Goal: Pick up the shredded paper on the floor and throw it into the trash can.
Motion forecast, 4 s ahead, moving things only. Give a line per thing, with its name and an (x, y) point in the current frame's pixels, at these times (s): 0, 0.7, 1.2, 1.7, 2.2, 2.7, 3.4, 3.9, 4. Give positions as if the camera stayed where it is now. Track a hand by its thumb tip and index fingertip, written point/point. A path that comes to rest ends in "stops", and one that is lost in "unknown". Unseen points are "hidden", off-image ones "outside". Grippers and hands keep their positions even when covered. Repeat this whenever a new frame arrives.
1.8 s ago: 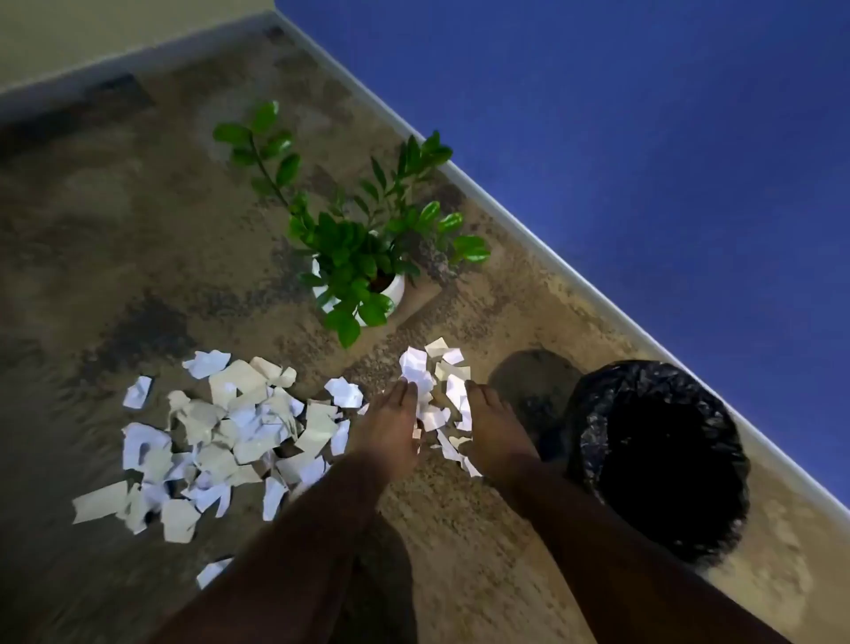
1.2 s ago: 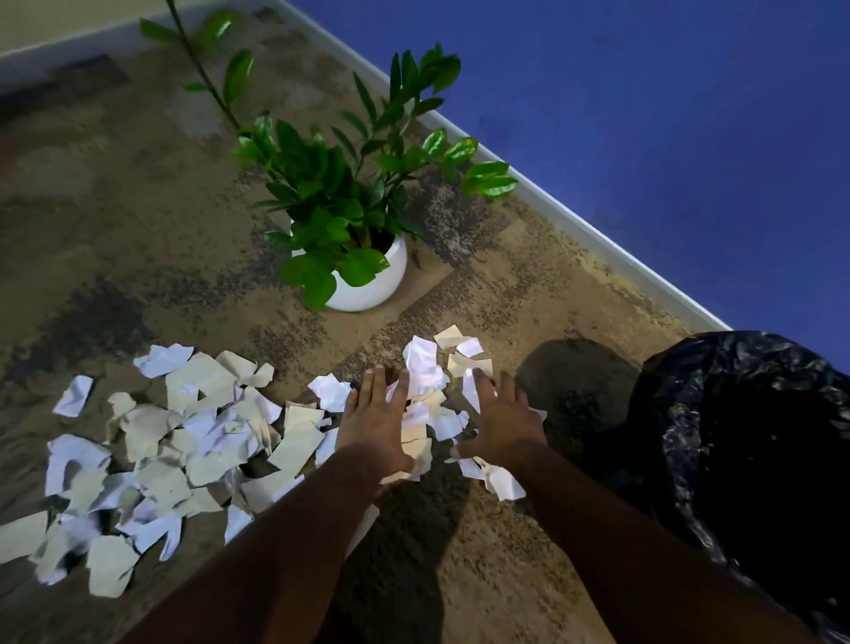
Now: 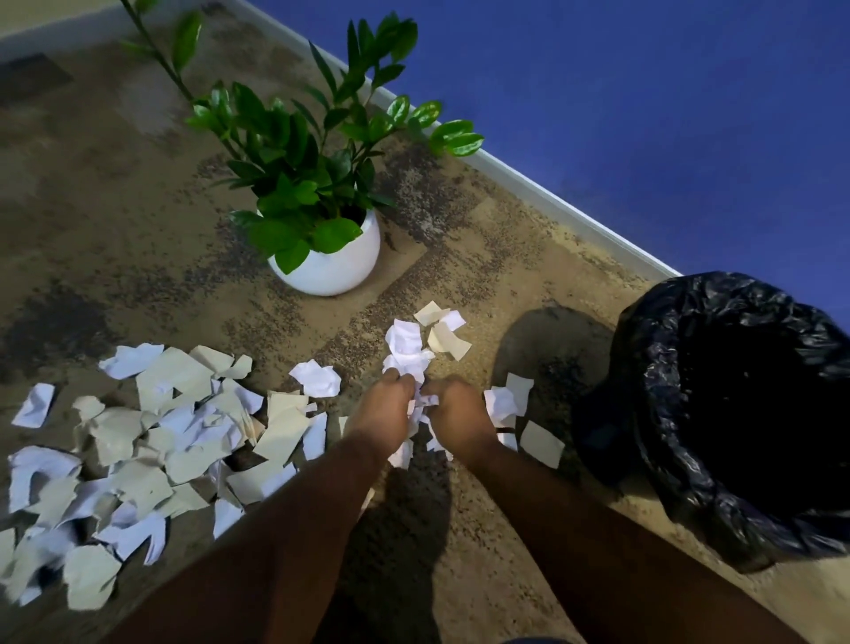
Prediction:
handful of paper scraps: (420, 409) (631, 283) (790, 364) (729, 463) hidden hidden hidden hidden hidden
handful of paper scraps: (515, 418) (515, 418) (515, 418) (515, 418) (515, 418) (503, 428) (493, 431) stops
left hand: (415, 409)/(414, 401) (613, 270)/(620, 260) (749, 352)/(782, 340) (752, 394)/(771, 350) (547, 352)/(556, 324) (486, 448)/(470, 392) (485, 459)/(481, 395) (480, 443)/(495, 436) (480, 438)/(492, 437)
right hand: (430, 403)/(426, 400) (664, 289)/(645, 292) (816, 383)/(799, 368) (758, 403)/(758, 366) (570, 354)/(570, 333) (498, 456)/(521, 395) (497, 443)/(495, 415) (496, 453)/(489, 453) (501, 447)/(491, 450)

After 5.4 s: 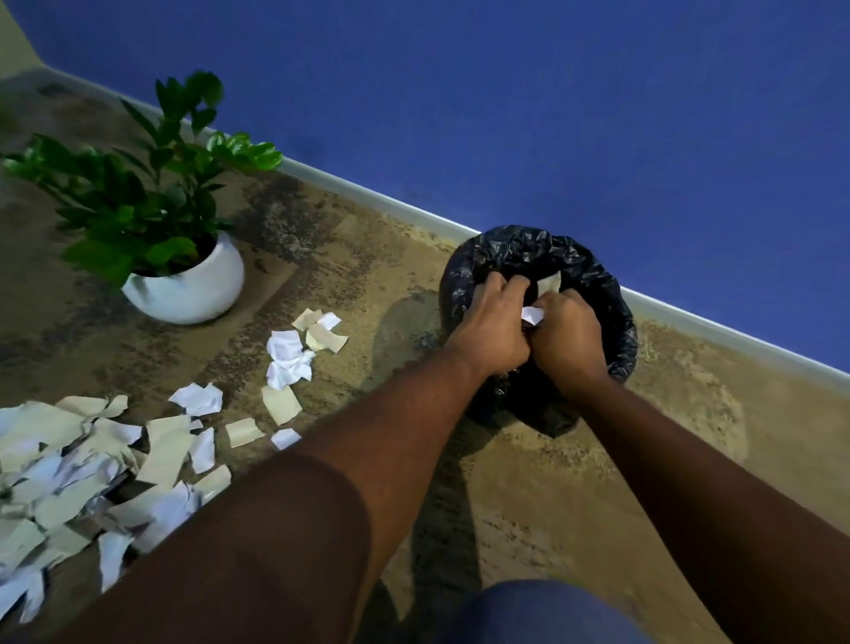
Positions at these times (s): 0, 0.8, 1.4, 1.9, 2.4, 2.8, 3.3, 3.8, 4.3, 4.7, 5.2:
handful of paper scraps: (300, 345) (300, 345) (301, 334) (298, 334) (313, 346) (321, 369) (337, 292) (491, 261) (521, 340) hidden hidden
left hand: (517, 339)/(524, 289) (388, 299)/(386, 267) (313, 363)/(291, 334) (316, 374)/(294, 325) (305, 365)/(311, 356) (311, 381)/(323, 375) (321, 294)/(330, 303) (483, 273)/(488, 259) (513, 304)/(527, 250) (440, 282)/(456, 247) (299, 358)/(297, 333)
right hand: (544, 325)/(537, 316) (404, 292)/(409, 265) (321, 347)/(325, 317) (303, 337)/(304, 308) (322, 350)/(320, 345) (329, 369)/(325, 379) (342, 295)/(336, 299) (510, 266)/(498, 267) (547, 303)/(557, 269) (474, 267)/(465, 252) (338, 354)/(336, 330)

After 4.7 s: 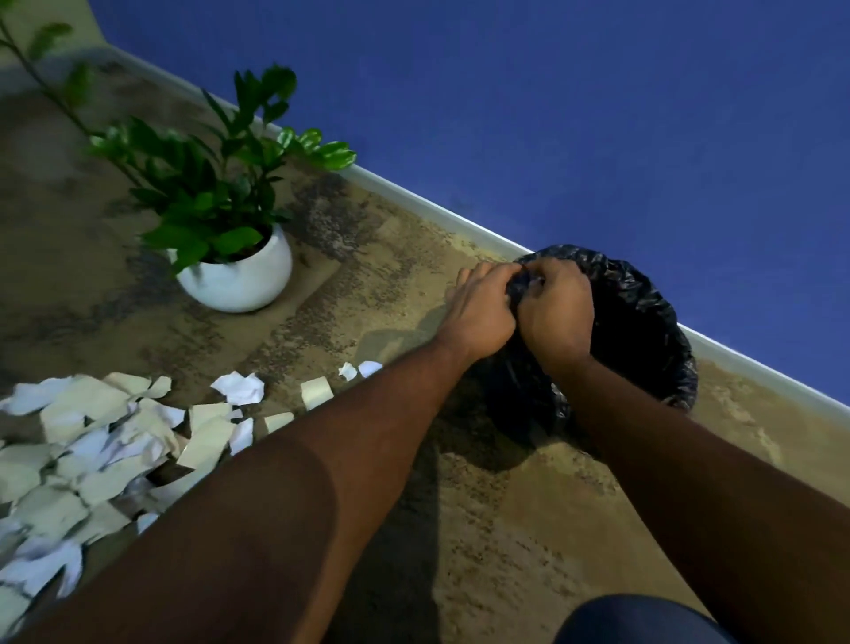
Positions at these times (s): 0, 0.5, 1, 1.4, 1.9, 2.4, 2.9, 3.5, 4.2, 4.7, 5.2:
handful of paper scraps: (337, 381) (337, 381) (333, 387) (330, 403) (339, 404) (372, 357) (473, 284) (588, 312) (582, 379) hidden hidden
left hand: (505, 297)/(523, 264) (348, 359)/(345, 333) (336, 444)/(338, 381) (329, 439)/(339, 393) (323, 416)/(331, 403) (351, 358)/(355, 349) (465, 277)/(464, 278) (579, 311)/(581, 309) (579, 342)/(581, 328) (460, 311)/(459, 289) (271, 389)/(254, 348)
right hand: (542, 286)/(532, 269) (387, 358)/(385, 333) (362, 390)/(353, 354) (357, 388)/(344, 366) (370, 391)/(362, 387) (394, 355)/(385, 352) (485, 281)/(486, 279) (612, 319)/(596, 310) (617, 341)/(601, 321) (481, 303)/(479, 291) (315, 351)/(307, 321)

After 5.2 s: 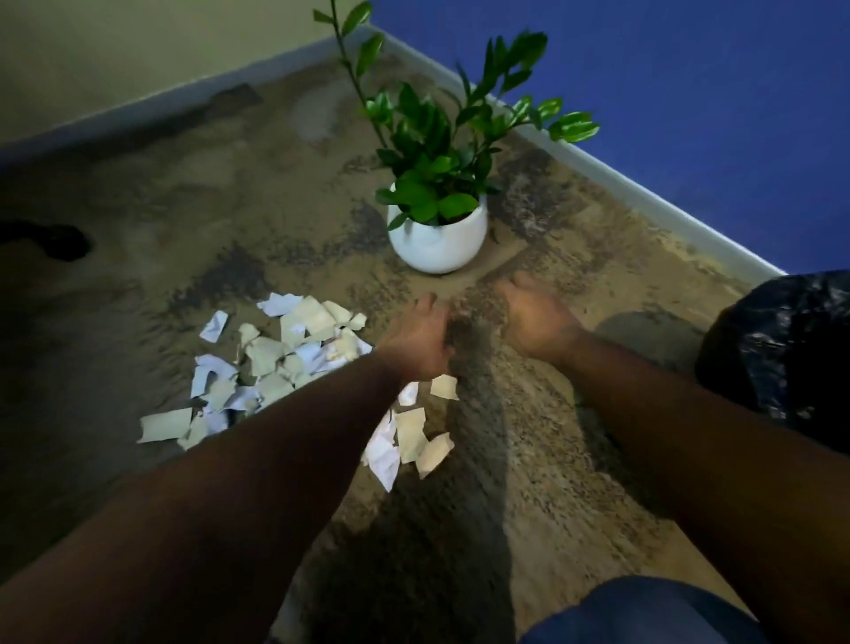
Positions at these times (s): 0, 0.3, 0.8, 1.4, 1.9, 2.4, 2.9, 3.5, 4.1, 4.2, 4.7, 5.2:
handful of paper scraps: (422, 388) (419, 361) (415, 355) (427, 374) (440, 369) (481, 341) (618, 299) outside (831, 457) hidden hidden hidden
left hand: (451, 351)/(443, 308) (428, 373)/(412, 323) (417, 389)/(394, 332) (411, 372)/(414, 351) (436, 356)/(429, 354) (477, 334)/(471, 336) (621, 290)/(609, 298) outside outside (833, 351)/(845, 299) (488, 292)/(477, 263) (406, 445)/(396, 386)
right hand: (499, 326)/(497, 295) (464, 345)/(443, 302) (451, 398)/(402, 324) (435, 369)/(424, 367) (451, 363)/(447, 366) (491, 342)/(491, 338) (635, 299)/(622, 297) outside outside outside/(844, 323) (519, 282)/(515, 275) (435, 405)/(418, 367)

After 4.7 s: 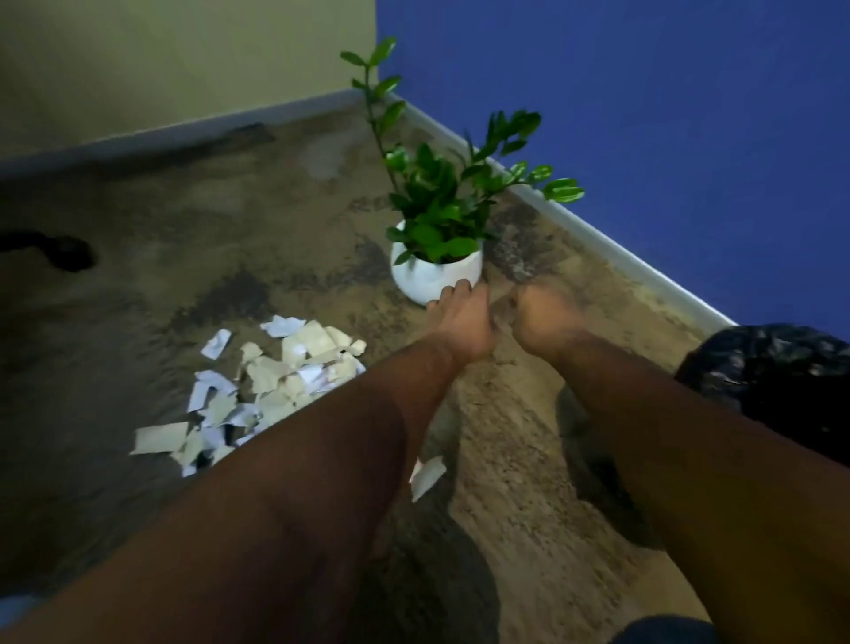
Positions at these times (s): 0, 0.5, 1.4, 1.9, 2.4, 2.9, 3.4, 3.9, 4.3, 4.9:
handful of paper scraps: (404, 473) (404, 473) (404, 467) (461, 378) (736, 339) outside (770, 473) hidden hidden hidden
handful of paper scraps: (300, 382) (300, 382) (300, 382) (300, 382) (300, 382) (300, 382) (300, 382) (300, 382) (300, 382) (327, 391)
left hand: (488, 323)/(478, 298) (403, 465)/(393, 408) (383, 466)/(385, 466) (458, 376)/(447, 383) (705, 348)/(717, 343) outside (773, 375)/(797, 354) (464, 321)/(472, 297) (338, 395)/(331, 356) (331, 419)/(322, 362)
right hand: (515, 316)/(511, 311) (432, 427)/(417, 391) (417, 472)/(402, 458) (472, 386)/(464, 392) (742, 359)/(737, 360) outside (814, 389)/(801, 366) (505, 329)/(507, 317) (380, 400)/(381, 376) (336, 409)/(338, 361)

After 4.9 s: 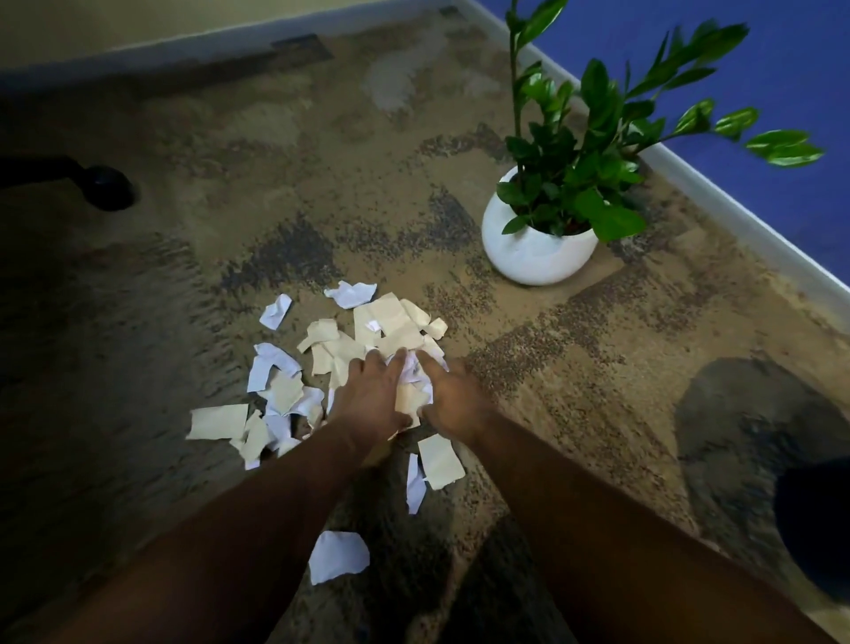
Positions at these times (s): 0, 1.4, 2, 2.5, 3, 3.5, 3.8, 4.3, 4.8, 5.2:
handful of paper scraps: (410, 385) (725, 332) outside outside outside hidden hidden hidden hidden hidden
handful of paper scraps: (379, 323) (379, 323) (379, 323) (379, 323) (379, 323) (379, 323) (379, 323) (379, 323) (398, 344) (411, 363)
left hand: (411, 417)/(402, 347) (676, 335)/(679, 321) outside outside outside (673, 350)/(682, 296) (502, 357)/(500, 304) (402, 399)/(394, 296) (394, 386)/(393, 324) (406, 359)/(408, 354)
right hand: (420, 408)/(421, 348) (713, 337)/(733, 345) outside outside outside (743, 344)/(720, 304) (533, 357)/(536, 293) (425, 404)/(426, 311) (413, 393)/(399, 321) (416, 367)/(409, 351)

